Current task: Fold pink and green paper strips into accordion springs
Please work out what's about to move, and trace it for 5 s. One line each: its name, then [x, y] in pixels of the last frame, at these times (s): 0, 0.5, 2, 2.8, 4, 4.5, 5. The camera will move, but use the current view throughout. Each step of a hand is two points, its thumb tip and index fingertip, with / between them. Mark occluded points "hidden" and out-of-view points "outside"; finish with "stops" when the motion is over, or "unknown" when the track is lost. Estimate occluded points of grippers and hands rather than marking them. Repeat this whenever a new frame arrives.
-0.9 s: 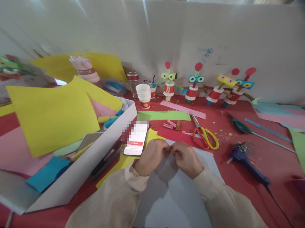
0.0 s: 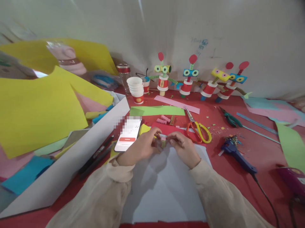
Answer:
left hand: [158, 149]/[163, 137] [161, 143]/[164, 144] [163, 151]/[166, 149] [160, 149]/[163, 151] unknown
right hand: [171, 141]/[167, 139] [165, 143]/[163, 144] [169, 153]/[166, 149] [170, 149]/[164, 147] [173, 146]/[165, 143] [172, 151]/[163, 150] [180, 144]/[169, 139]

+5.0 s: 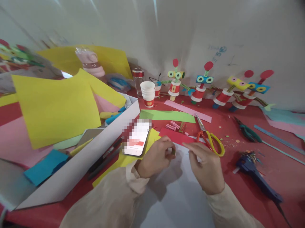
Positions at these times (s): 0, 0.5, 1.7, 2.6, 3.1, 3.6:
right hand: [190, 155]/[179, 148] [179, 154]/[176, 149] [184, 158]/[172, 153] [183, 161]/[172, 152] [176, 153]/[175, 147] [177, 157]/[172, 154]

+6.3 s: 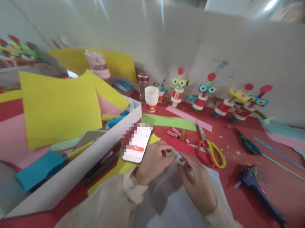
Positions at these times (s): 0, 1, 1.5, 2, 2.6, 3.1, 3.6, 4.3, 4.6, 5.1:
green and red paper accordion spring: hidden [179, 166] [181, 172] [179, 161] [184, 156] [181, 154] [171, 141] [180, 153] [172, 147] [166, 136]
right hand: [181, 166]/[178, 154] [181, 170]/[175, 164] [179, 177]/[175, 168] [178, 169]/[180, 152] [181, 165]/[182, 149] [180, 165]/[183, 145] [217, 149]/[210, 150] [182, 158]/[181, 152] [182, 161]/[183, 148] [182, 162]/[181, 151]

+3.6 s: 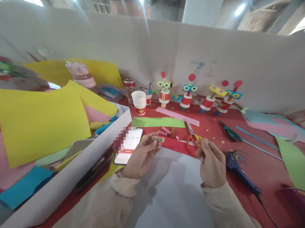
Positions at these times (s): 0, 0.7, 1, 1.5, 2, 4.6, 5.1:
green and red paper accordion spring: [158, 139] [168, 150] [161, 145] [156, 135] [154, 132] stops
wide red paper strip: [175, 145] [175, 145] [175, 145] [175, 145] [175, 145] [185, 199] [172, 208]
left hand: [159, 142]/[157, 134] [167, 153]/[170, 147] [161, 149]/[162, 145] [158, 135]/[155, 137] [156, 133]/[153, 132] unknown
right hand: [200, 141]/[195, 143] [172, 154]/[171, 148] [173, 157]/[173, 145] [173, 158]/[171, 148] [172, 159]/[169, 152] [198, 156]/[194, 149] [211, 223]/outside

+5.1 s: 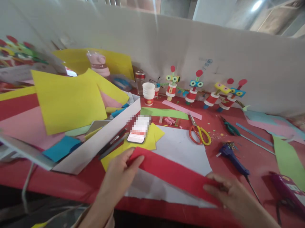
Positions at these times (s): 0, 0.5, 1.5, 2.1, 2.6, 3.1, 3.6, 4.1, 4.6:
wide red paper strip: [174, 174] [166, 162] [173, 170] [171, 171] [172, 166] [168, 163] [169, 162] [173, 162] [176, 168]
left hand: [144, 156]/[143, 155] [143, 160]/[145, 157] [142, 162]/[143, 165] [138, 161]/[137, 151] [137, 160]/[138, 152] [139, 161]/[141, 152] [167, 176]/[169, 168] [170, 169]/[170, 171] [157, 168]/[162, 169]
right hand: [204, 185]/[204, 190] [223, 184]/[225, 166] [203, 172]/[203, 171] [203, 172]/[203, 167] [202, 175]/[203, 162] [202, 180]/[195, 167] [192, 175]/[187, 171] [194, 172]/[192, 172] [205, 175]/[203, 175]

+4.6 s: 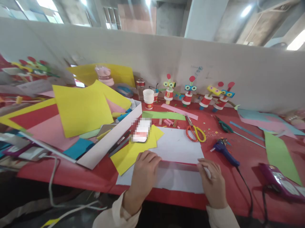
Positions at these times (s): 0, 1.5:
wide red paper strip: [175, 164] [159, 112]
pink paper strip: [180, 111] [173, 108]
left hand: [158, 161]/[162, 163] [173, 137]/[179, 134]
right hand: [199, 166]/[198, 167] [176, 110]/[174, 109]

